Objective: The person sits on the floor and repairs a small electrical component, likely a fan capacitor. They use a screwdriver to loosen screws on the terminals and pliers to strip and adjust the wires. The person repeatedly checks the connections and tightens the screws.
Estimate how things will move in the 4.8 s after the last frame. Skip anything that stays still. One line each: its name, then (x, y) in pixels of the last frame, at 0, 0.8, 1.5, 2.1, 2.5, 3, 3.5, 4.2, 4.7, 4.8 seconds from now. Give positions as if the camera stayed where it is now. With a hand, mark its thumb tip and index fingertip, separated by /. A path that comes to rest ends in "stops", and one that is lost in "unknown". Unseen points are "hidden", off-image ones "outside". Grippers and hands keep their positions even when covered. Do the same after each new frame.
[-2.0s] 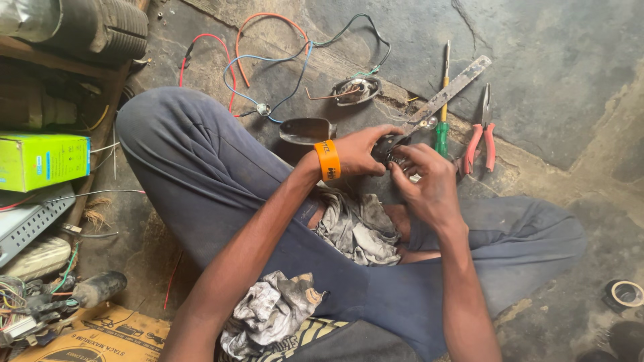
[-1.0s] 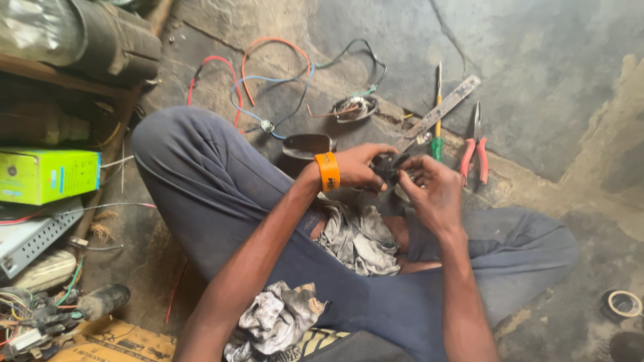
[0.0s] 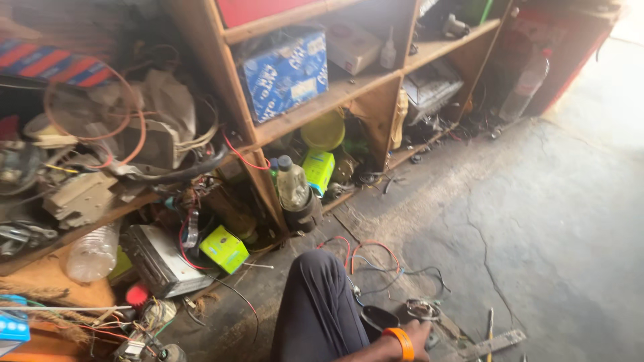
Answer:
green wire with spring contact: hidden outside (458, 361) outside (458, 360) outside outside hidden hidden hidden
left hand: outside/(430, 325) (449, 361)/(455, 348) (450, 360)/(449, 354) (453, 359)/(459, 355) (454, 359)/(459, 352) outside/(463, 352) (453, 351)/(465, 349) (446, 339)/(459, 342) (446, 341)/(454, 340) (446, 340)/(454, 339)
right hand: (481, 331)/(483, 330) outside/(467, 360) outside/(463, 356) outside/(466, 361) outside/(466, 360) outside outside/(455, 355) outside (464, 360)/(452, 359) (465, 358)/(454, 360)

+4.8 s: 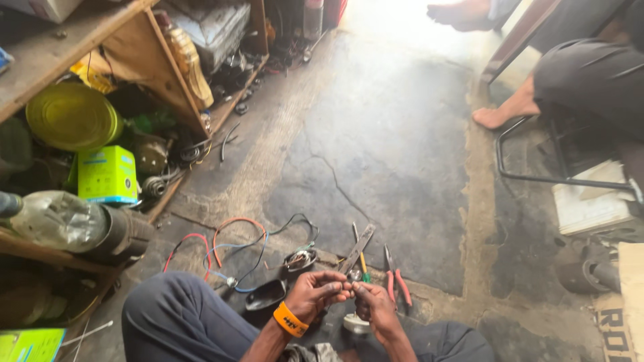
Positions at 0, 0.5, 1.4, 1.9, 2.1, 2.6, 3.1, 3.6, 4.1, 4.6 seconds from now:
green wire with spring contact: hidden hidden hidden hidden (344, 291) (348, 294) (353, 286) (340, 252) (329, 224) (329, 224)
dirty grey rag: (314, 355) (314, 355) (314, 355) (314, 355) (314, 355) (314, 355) (314, 355) (314, 355) (314, 355) outside
left hand: (337, 285)/(343, 278) (332, 282)/(339, 277) (333, 283)/(338, 278) (331, 281)/(337, 280) (330, 283)/(335, 279) (332, 287)/(335, 282) (323, 274)/(325, 269) (340, 252)/(347, 234) (334, 320)/(338, 303) outside
right hand: (357, 286)/(350, 293) (354, 288)/(347, 293) (350, 287)/(342, 288) (351, 292)/(343, 293) (352, 293)/(345, 294) (361, 291)/(350, 286) (381, 279)/(366, 280) (374, 281)/(362, 283) (399, 277)/(390, 275) (414, 287)/(410, 283)

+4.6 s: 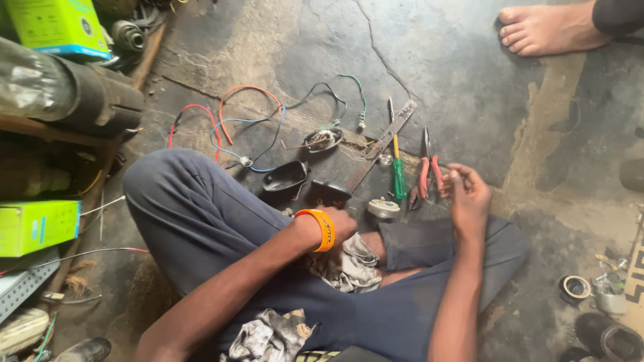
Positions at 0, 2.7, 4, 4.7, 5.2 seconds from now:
chrome lamp reflector with wires: (323, 140) hidden (331, 137) (382, 173) (373, 175)
dirty grey rag: (345, 263) hidden (347, 232) stops
left hand: (335, 261)/(338, 238) (378, 243)/(384, 222) (324, 132)/(324, 123) (366, 158)/(372, 156) (373, 197)/(382, 167)
right hand: (452, 173)/(448, 168) (381, 171)/(380, 162) (387, 181)/(380, 178) (378, 195)/(401, 151) (386, 185)/(377, 174)

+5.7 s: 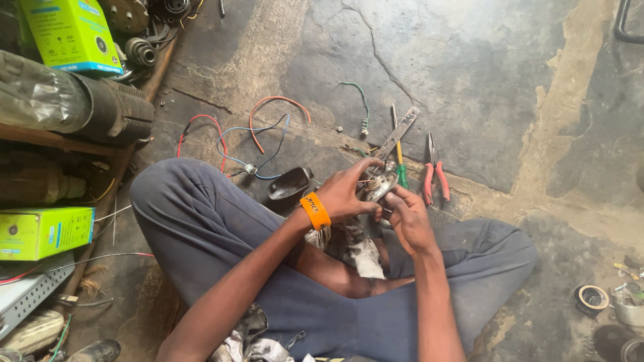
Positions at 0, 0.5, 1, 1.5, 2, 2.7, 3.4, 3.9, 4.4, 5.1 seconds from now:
chrome lamp reflector with wires: (377, 185) (275, 97) (311, 107) (354, 152) (367, 187) (365, 175) (349, 172) (349, 168) (349, 169) (354, 174)
brown wire with metal contact: hidden (432, 195) (395, 97) (382, 99) (369, 100) stops
flat metal file: (390, 143) (390, 143) (390, 143) (390, 143) (390, 143) (390, 143) (390, 143) (390, 143) (402, 159) (372, 167)
left hand: (376, 212)/(376, 168) (287, 105)/(276, 88) (325, 122)/(313, 101) (364, 172)/(346, 134) (366, 201)/(359, 182) (359, 188)/(362, 162) (356, 182)/(355, 168) (340, 154)/(356, 156) (338, 152)/(359, 162) (362, 181)/(365, 171)
right hand: (389, 197)/(378, 190) (440, 185)/(438, 181) (389, 115)/(391, 107) (400, 186)/(393, 181) (375, 196)/(370, 187) (413, 181)/(411, 176) (428, 179)/(427, 174) (378, 176)/(389, 176) (392, 169)/(413, 149) (380, 193)/(383, 173)

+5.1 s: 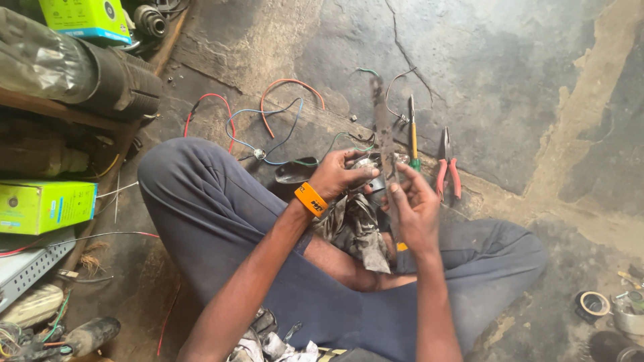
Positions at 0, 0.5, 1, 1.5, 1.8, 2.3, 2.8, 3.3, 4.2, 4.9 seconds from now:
chrome lamp reflector with wires: (366, 165) (367, 176) (364, 179) (368, 185) (374, 198) (371, 201) (373, 199) (388, 217) (379, 248) (378, 249)
flat metal file: (387, 159) (431, 167) (409, 138) stops
green and yellow screwdriver: (414, 144) (414, 144) (413, 146) (437, 222) (403, 258) (404, 259) (403, 259) (429, 303) (437, 315) (458, 275)
left hand: (374, 172)/(377, 162) (367, 160)/(374, 168) (370, 166)/(374, 167) (372, 169)/(375, 176) (382, 191)/(381, 195) (376, 189)/(380, 195) (383, 191)/(383, 195) (390, 227)/(392, 215) (370, 269)/(375, 262) (382, 229)/(386, 250)
right hand: (392, 186)/(396, 165) (427, 184)/(434, 167) (412, 175)/(421, 158) (439, 256)/(444, 229) (405, 284)/(409, 264) (405, 281)/(409, 261) (405, 284)/(408, 263) (452, 323)/(426, 316) (443, 342)/(432, 321) (573, 293)/(533, 303)

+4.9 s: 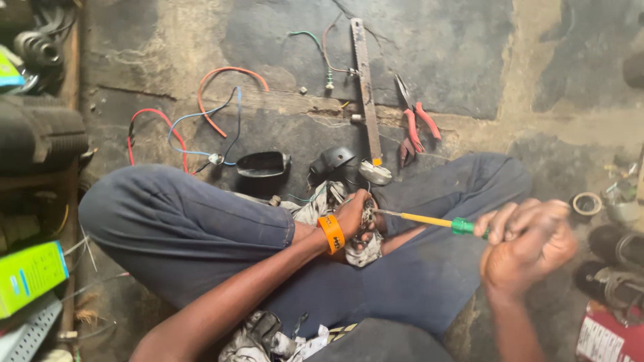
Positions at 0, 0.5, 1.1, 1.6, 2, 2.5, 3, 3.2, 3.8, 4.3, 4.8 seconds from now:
chrome lamp reflector with wires: (368, 213) (373, 207) (373, 207) (376, 203) (375, 204) (374, 204) (379, 203) (370, 199) (310, 119) (305, 124) (307, 124)
green and yellow screwdriver: (445, 223) (441, 197) (436, 202) (453, 240) (451, 232) (446, 249) (456, 251) (440, 251) (381, 167) (365, 169) (357, 188)
left hand: (366, 193)/(376, 211) (370, 189)/(378, 205) (368, 190)/(376, 208) (380, 209)/(378, 210) (377, 214)/(379, 202) (373, 206)/(370, 206) (381, 211)/(378, 205) (372, 204)/(368, 200) (304, 123)/(306, 110) (304, 124)/(301, 115) (307, 125)/(306, 105)
right hand: (560, 208)/(524, 227) (555, 162)/(509, 184) (494, 176)/(464, 177) (476, 250)/(463, 242) (487, 256)/(463, 220) (469, 267)/(458, 243) (491, 255)/(469, 249) (460, 273)/(444, 260) (416, 168)/(391, 167) (383, 190)/(380, 170) (371, 200)/(358, 191)

